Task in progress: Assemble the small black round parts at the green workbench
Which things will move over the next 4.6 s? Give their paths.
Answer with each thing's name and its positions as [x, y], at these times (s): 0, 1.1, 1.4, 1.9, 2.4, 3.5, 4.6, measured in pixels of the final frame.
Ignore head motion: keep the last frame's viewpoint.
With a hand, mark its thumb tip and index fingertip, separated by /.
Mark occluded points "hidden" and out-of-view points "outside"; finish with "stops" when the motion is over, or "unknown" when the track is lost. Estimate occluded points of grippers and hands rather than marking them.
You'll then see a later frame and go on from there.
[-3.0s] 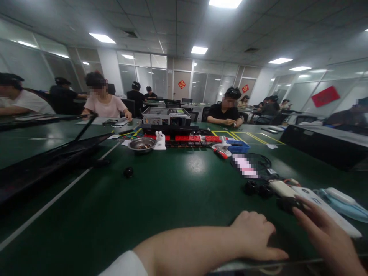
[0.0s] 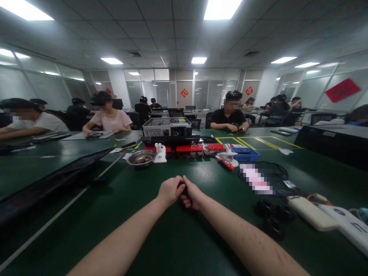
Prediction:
black round plastic part: [183, 190] [182, 182] [182, 179] [180, 183] stops
left hand: [185, 183]/[183, 183] [184, 181]/[178, 184] [182, 180]/[181, 185] [178, 177]/[177, 187] [179, 178]/[180, 183] [184, 186]/[181, 180] [184, 184]/[182, 178]
right hand: [185, 176]/[183, 191] [187, 174]/[185, 186] [185, 173]/[186, 180] [181, 182]/[180, 182] [188, 175]/[185, 184] [187, 175]/[186, 190] [186, 176]/[186, 188]

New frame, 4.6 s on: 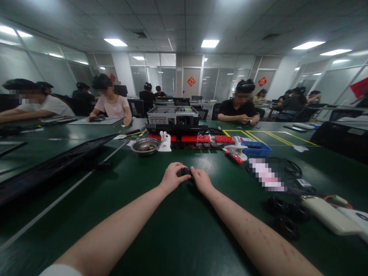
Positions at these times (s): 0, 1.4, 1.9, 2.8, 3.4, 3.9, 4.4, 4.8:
left hand: [190, 175]/[187, 169] [186, 170]/[184, 169] [184, 166]/[184, 171] [184, 167]/[184, 171] [188, 172]/[186, 168] [187, 170]/[185, 168] [188, 171]/[186, 167] [186, 167]/[185, 170]
right hand: [192, 167]/[191, 179] [192, 169]/[190, 167] [187, 173]/[187, 168] [188, 172]/[186, 167] [190, 168]/[190, 178] [189, 170]/[189, 169] [192, 167]/[191, 175] [190, 170]/[188, 165]

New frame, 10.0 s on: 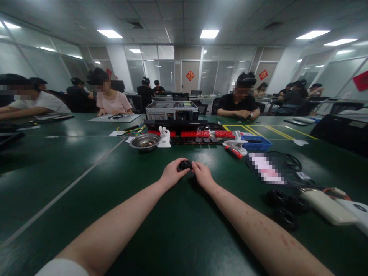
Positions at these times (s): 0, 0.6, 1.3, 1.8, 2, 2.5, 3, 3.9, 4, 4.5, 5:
right hand: [193, 162]/[192, 171] [195, 161]/[192, 166] [192, 163]/[189, 163] [191, 164]/[190, 168] [191, 164]/[189, 164] [191, 163]/[191, 168] [194, 161]/[192, 168] [192, 162]/[192, 172] [191, 163]/[191, 169] [194, 161]/[192, 165] [191, 165]/[189, 164]

